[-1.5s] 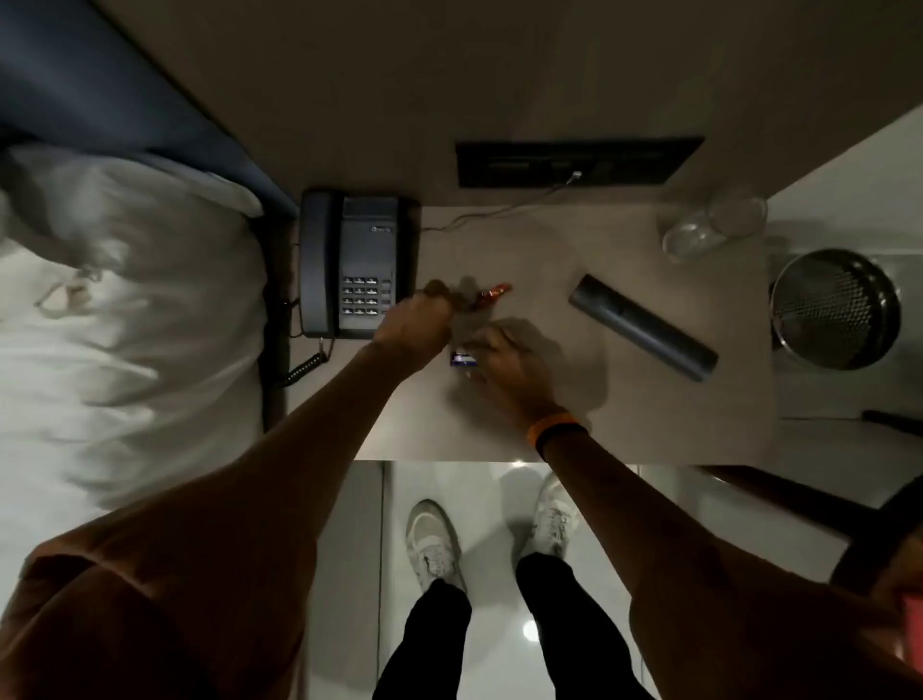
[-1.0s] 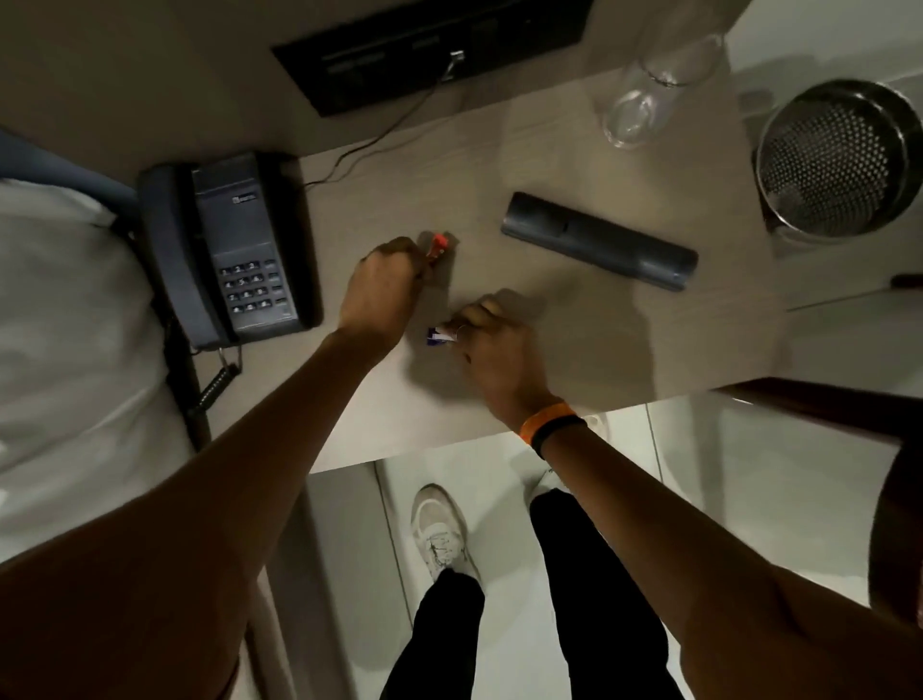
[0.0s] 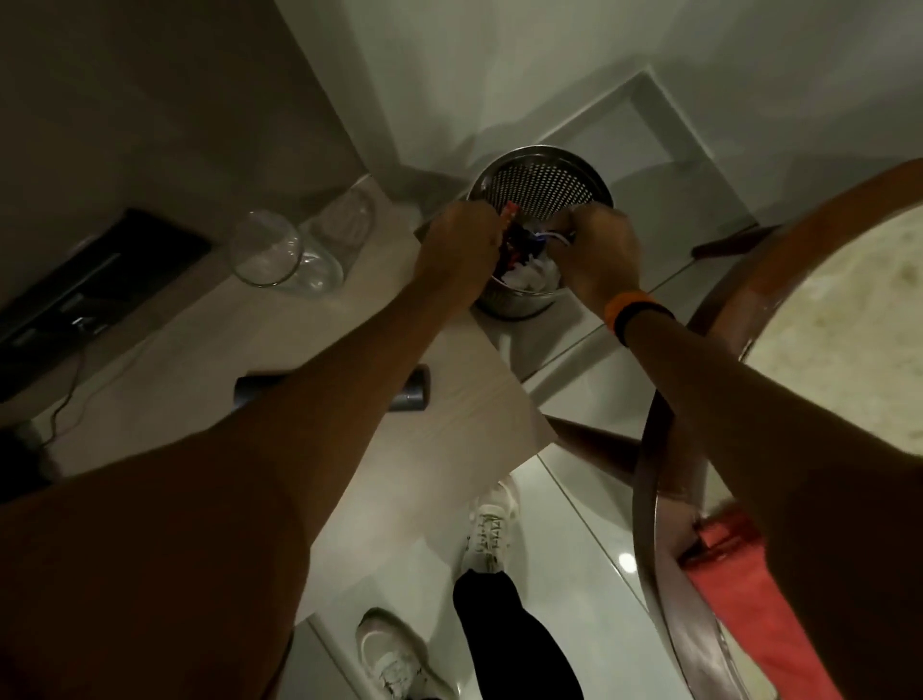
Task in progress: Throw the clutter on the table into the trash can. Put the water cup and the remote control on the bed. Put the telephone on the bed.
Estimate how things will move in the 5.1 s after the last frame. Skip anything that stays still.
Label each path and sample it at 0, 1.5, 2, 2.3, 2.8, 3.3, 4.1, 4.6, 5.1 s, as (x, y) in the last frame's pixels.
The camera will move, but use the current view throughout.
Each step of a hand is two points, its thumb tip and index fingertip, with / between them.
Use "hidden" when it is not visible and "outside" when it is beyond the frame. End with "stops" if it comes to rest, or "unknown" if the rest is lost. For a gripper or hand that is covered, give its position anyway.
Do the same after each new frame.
black remote control: (332, 390) (345, 399) outside outside outside outside hidden hidden hidden
clear drinking glass: (284, 254) (269, 289) outside outside outside outside outside stops
black corded telephone: (20, 462) (20, 462) (20, 462) (20, 462) (20, 462) (20, 462) (20, 462) (41, 486) outside
left hand: (486, 235)/(489, 233) (313, 441)/(294, 384) outside outside outside outside outside outside outside
right hand: (553, 232)/(551, 219) (249, 346)/(267, 286) outside outside outside outside outside (6, 536)/(39, 485) outside

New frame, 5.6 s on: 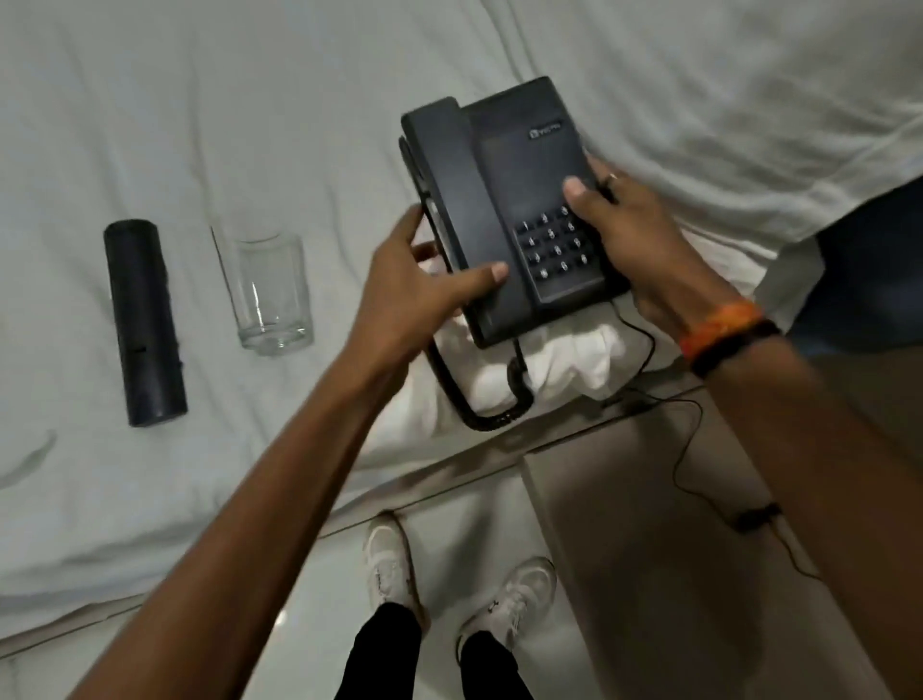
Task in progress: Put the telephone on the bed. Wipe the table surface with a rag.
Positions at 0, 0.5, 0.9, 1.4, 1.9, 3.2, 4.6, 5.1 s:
black corded telephone: (512, 209) (470, 195) (450, 192) (450, 192) (450, 192) (450, 192) hidden hidden
red cleaning rag: hidden hidden hidden outside outside (583, 516) (649, 593) (744, 609)
left hand: (500, 266)/(444, 199) (466, 249)/(434, 194) (619, 388)/(629, 303) outside/(885, 696) outside (526, 508)/(553, 478) (575, 577)/(621, 572) (702, 599)/(717, 581)
right hand: (561, 186)/(545, 168) (517, 185)/(532, 181) (655, 361)/(708, 317) outside outside (562, 565)/(578, 517) (631, 646)/(642, 606) (718, 647)/(731, 608)

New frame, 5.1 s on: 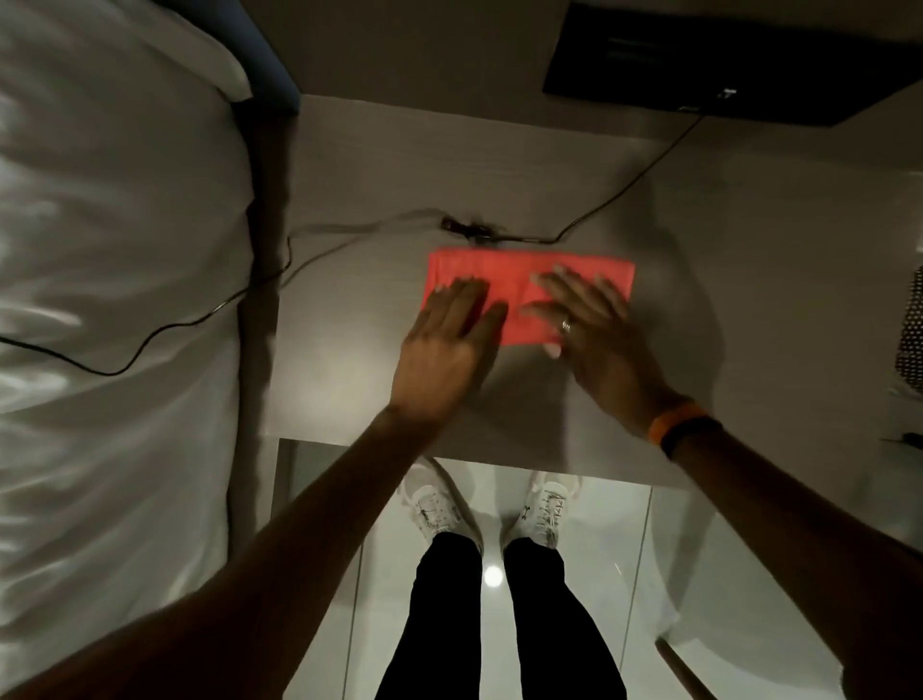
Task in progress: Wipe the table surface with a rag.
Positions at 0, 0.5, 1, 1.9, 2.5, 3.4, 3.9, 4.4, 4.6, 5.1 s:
red cleaning rag: (528, 299) (552, 166) (615, 233) (686, 326) (800, 196) (781, 445) (679, 587) (558, 402) (568, 397) (563, 413)
left hand: (487, 341)/(490, 307) (528, 197)/(521, 164) (572, 273)/(579, 236) (655, 352)/(671, 318) (779, 210)/(789, 184) (761, 478)/(778, 461) (635, 558)/(655, 544) (510, 413)/(509, 354) (518, 424)/(501, 363) outside
right hand: (556, 342)/(529, 305) (596, 206)/(555, 176) (643, 291)/(612, 249) (731, 366)/(704, 333) (841, 234)/(819, 189) (823, 498)/(803, 459) (734, 557)/(719, 565) (599, 407)/(612, 367) (547, 442)/(550, 374) outside

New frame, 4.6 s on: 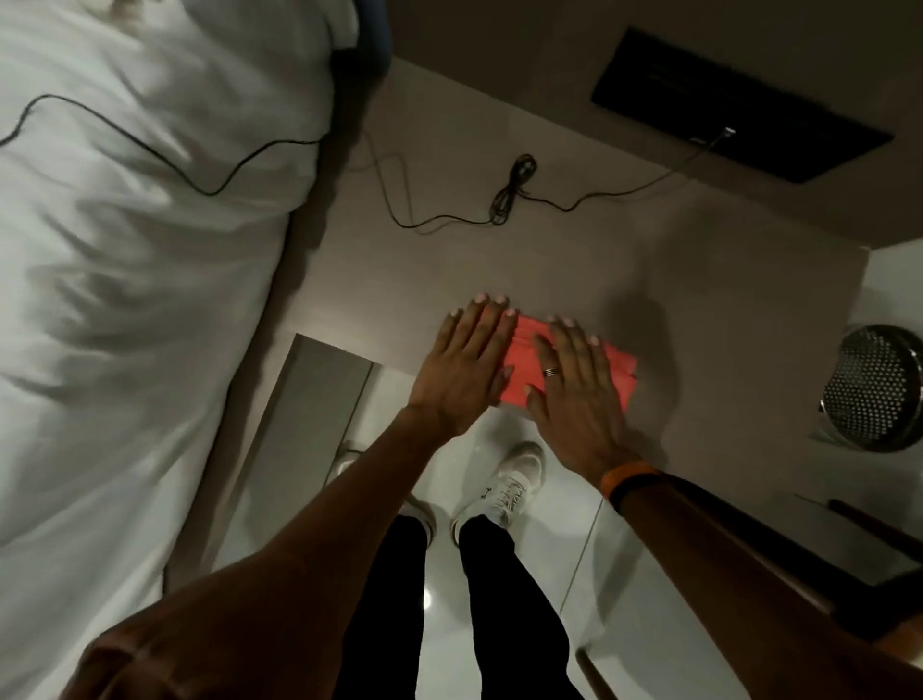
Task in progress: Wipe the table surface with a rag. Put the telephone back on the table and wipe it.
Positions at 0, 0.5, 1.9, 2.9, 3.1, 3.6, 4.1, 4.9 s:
black corded telephone: hidden outside (407, 153) (447, 145) (446, 138) stops
red cleaning rag: (552, 367) (545, 381) (545, 381) (545, 381) (545, 381) (545, 381) (545, 377) (447, 74)
left hand: (510, 365)/(507, 311) (52, 235)/outside (362, 205)/(327, 115) (415, 148)/(405, 108) (413, 143)/(402, 100) (409, 137)/(389, 86) (491, 390)/(517, 362) (392, 187)/(407, 53)
right hand: (530, 388)/(545, 331) (119, 192)/(94, 83) (489, 217)/(505, 188) (485, 172)/(506, 164) (485, 169)/(504, 158) (503, 159)/(515, 133) (553, 399)/(542, 363) (402, 149)/(429, 36)

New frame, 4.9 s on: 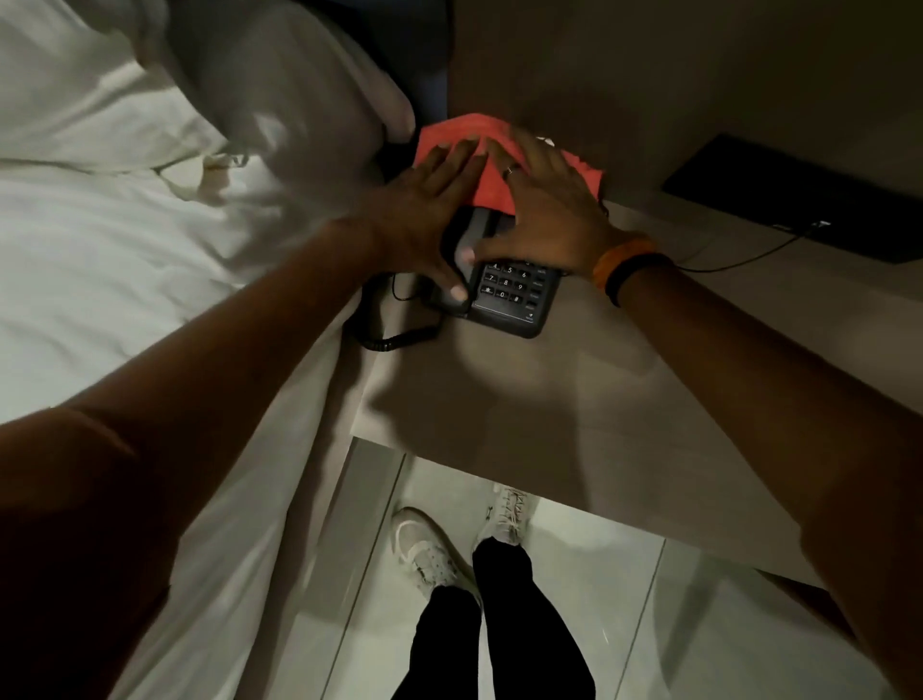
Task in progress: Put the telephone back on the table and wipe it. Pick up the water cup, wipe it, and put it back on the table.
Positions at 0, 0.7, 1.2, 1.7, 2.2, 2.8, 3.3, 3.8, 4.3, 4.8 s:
red cleaning rag: (505, 166) (488, 235) (477, 331) (549, 182) (548, 195) (532, 278) (527, 341) (641, 448) (644, 463) (658, 453)
left hand: (457, 291)/(469, 155) (451, 308)/(448, 234) (447, 367)/(452, 339) (493, 306)/(515, 181) (493, 318)/(509, 205) (506, 325)/(493, 303) (486, 380)/(489, 366) (615, 416)/(619, 402) (637, 497)/(642, 438) (483, 421)/(432, 358)
right hand: (470, 258)/(494, 140) (462, 310)/(470, 219) (475, 368)/(472, 339) (512, 297)/(541, 185) (504, 336)/(535, 206) (523, 328)/(519, 295) (536, 394)/(526, 360) (701, 438)/(691, 444) (657, 499)/(671, 451) (488, 418)/(502, 334)

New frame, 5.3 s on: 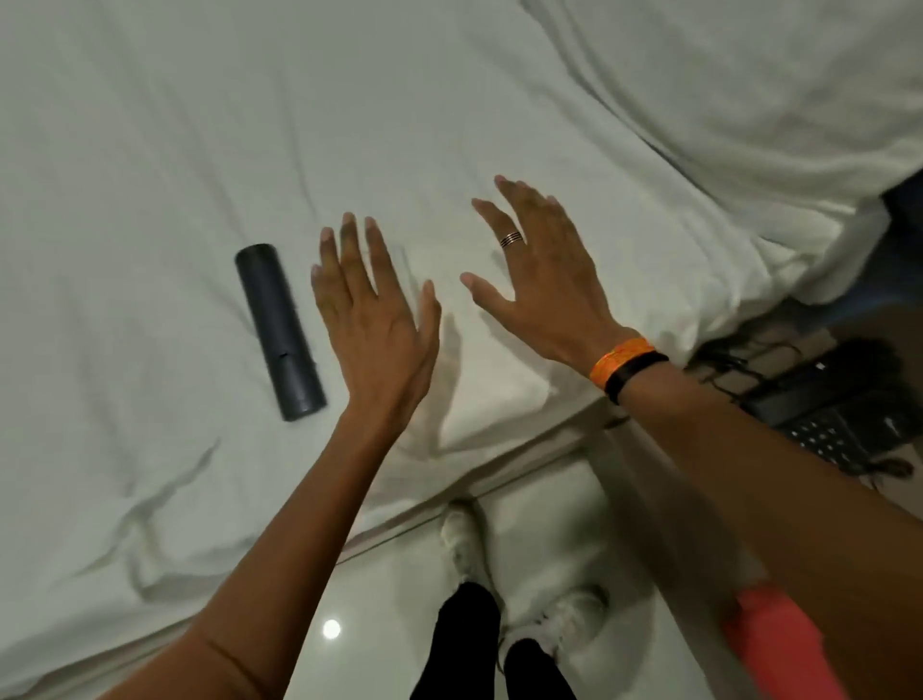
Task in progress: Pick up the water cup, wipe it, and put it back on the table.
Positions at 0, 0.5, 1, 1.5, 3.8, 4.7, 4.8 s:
clear drinking glass: hidden (374, 278) (681, 341) (810, 597) hidden (815, 574) (816, 597)
red cleaning rag: (786, 642) (786, 642) (786, 642) (786, 642) hidden hidden (783, 602)
left hand: (424, 277)/(364, 226) (389, 283)/(342, 251) (675, 360)/(645, 294) (826, 621)/(799, 564) unknown
right hand: (469, 270)/(489, 197) (400, 272)/(404, 221) (690, 360)/(741, 310) (811, 655)/(862, 618) unknown

